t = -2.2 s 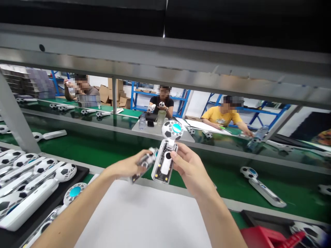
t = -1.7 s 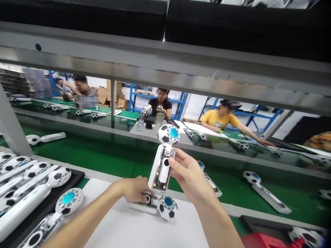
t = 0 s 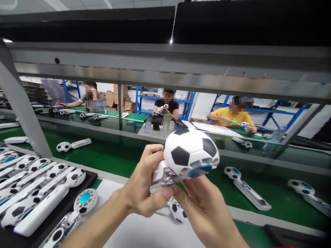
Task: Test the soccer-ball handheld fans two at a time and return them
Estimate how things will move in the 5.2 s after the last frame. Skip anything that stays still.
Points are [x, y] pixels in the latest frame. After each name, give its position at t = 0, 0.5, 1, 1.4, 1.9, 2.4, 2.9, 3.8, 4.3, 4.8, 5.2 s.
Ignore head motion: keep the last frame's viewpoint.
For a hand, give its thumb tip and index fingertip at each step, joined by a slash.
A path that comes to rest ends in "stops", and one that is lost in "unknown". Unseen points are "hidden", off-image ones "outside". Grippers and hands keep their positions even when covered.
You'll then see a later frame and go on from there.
soccer-ball handheld fan: [178, 167] [160, 148] [135, 167] [128, 139] [143, 145] [145, 152] [157, 152] [158, 154] [136, 158] [136, 151] [146, 161]
soccer-ball handheld fan: [171, 209] [171, 209] [172, 170] [173, 145] [215, 145] [211, 153] [196, 152] [196, 151] [215, 187] [210, 158] [184, 165]
left hand: [169, 191]/[170, 153] [160, 162]/[157, 147] [139, 171]/[138, 163] [131, 150]/[135, 132] [145, 150]/[154, 131] [141, 162]/[159, 148] [169, 177]/[166, 145] [168, 167]/[168, 145] [150, 148]/[145, 155] [147, 147]/[141, 147] [151, 159]/[147, 153]
right hand: [172, 182]/[164, 165] [171, 179]/[165, 158] unknown

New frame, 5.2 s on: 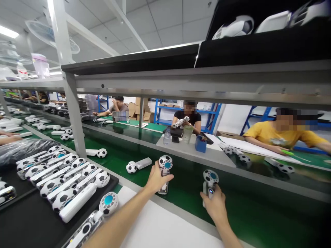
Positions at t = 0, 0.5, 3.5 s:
soccer-ball handheld fan: [209, 187] [218, 197] [282, 206]
soccer-ball handheld fan: [95, 153] [95, 153] [177, 161]
left hand: [170, 173]/[165, 166] [145, 170]/[142, 164] [172, 170]/[185, 164]
right hand: [203, 186]/[210, 182] [211, 177]/[215, 170] unknown

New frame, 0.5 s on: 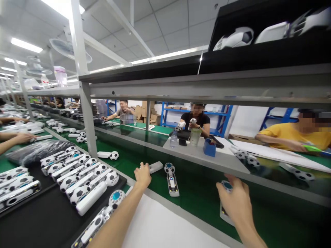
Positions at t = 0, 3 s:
soccer-ball handheld fan: [227, 202] [280, 204]
soccer-ball handheld fan: [108, 155] [178, 160]
left hand: [152, 172]/[149, 166] [176, 171]/[189, 165]

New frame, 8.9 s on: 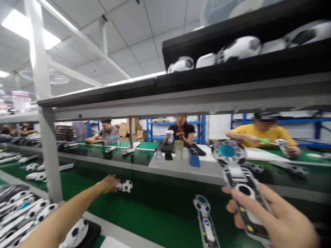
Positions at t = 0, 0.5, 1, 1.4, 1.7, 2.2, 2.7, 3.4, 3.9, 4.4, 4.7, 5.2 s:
soccer-ball handheld fan: [242, 187] hidden hidden hidden [193, 214] hidden hidden hidden [235, 225] [232, 211] [207, 222] outside
soccer-ball handheld fan: [119, 185] [182, 177] [178, 204] [159, 194] [164, 201] [167, 205] [168, 206] [158, 202] [156, 205] [154, 206] [153, 203] [160, 209]
left hand: [123, 187]/[124, 183] [175, 174]/[183, 179] [173, 219]/[195, 199] [170, 220]/[166, 181] [175, 231]/[169, 185] [176, 233]/[171, 188] [177, 234]/[172, 189] [166, 200]/[156, 189] [160, 201]/[152, 179] [160, 204]/[160, 192] [159, 198]/[158, 188] [173, 236]/[162, 182]
right hand: [231, 187]/[230, 187] [260, 202]/[224, 187] outside/[244, 192] [216, 217]/[213, 178] [208, 226]/[202, 180] [207, 233]/[201, 180] [209, 229]/[203, 181] [216, 240]/[214, 227] unknown

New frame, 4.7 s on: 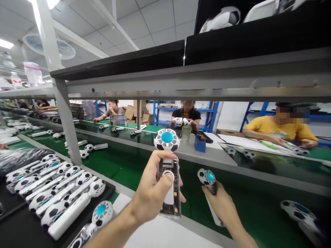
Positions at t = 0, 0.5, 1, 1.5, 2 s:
soccer-ball handheld fan: [212, 194] [258, 222] stops
soccer-ball handheld fan: [168, 172] [176, 176] [180, 181] [201, 190] [201, 195]
left hand: [175, 168]/[173, 161] [190, 196]/[178, 156] [192, 204]/[185, 157] [207, 231]/[202, 167] [185, 178]/[184, 188]
right hand: [205, 186]/[210, 181] [211, 178]/[212, 168] [204, 183]/[184, 172] [187, 193]/[189, 181] [193, 182]/[193, 185]

